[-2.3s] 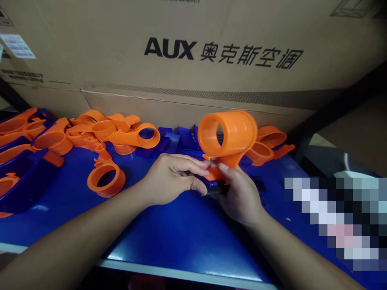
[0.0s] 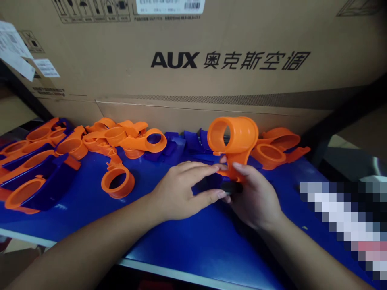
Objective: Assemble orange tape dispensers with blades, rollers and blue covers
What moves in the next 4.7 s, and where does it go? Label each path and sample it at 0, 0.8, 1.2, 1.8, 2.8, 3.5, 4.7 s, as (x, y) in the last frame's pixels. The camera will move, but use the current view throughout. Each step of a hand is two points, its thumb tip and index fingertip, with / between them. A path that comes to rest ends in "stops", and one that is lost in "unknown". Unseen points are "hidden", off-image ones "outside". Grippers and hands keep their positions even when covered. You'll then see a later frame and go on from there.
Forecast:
orange tape dispenser body with blade: (233, 148) (235, 141) (236, 141) (236, 141) (257, 147) (256, 149) (225, 167)
blue plastic dispenser cover: hidden (190, 164) (191, 162) (197, 163) (191, 148) (193, 174) (196, 151)
left hand: (223, 193)/(223, 169) (181, 151)/(177, 145) (176, 160)/(174, 156) (189, 167)/(187, 171) (175, 139)/(173, 135) (212, 183)/(202, 178) (205, 175)/(208, 176)
right hand: (229, 159)/(222, 159) (243, 142)/(224, 144) (248, 140)/(224, 144) (247, 141)/(223, 141) (242, 151)/(228, 148) (235, 153)/(225, 162) unknown

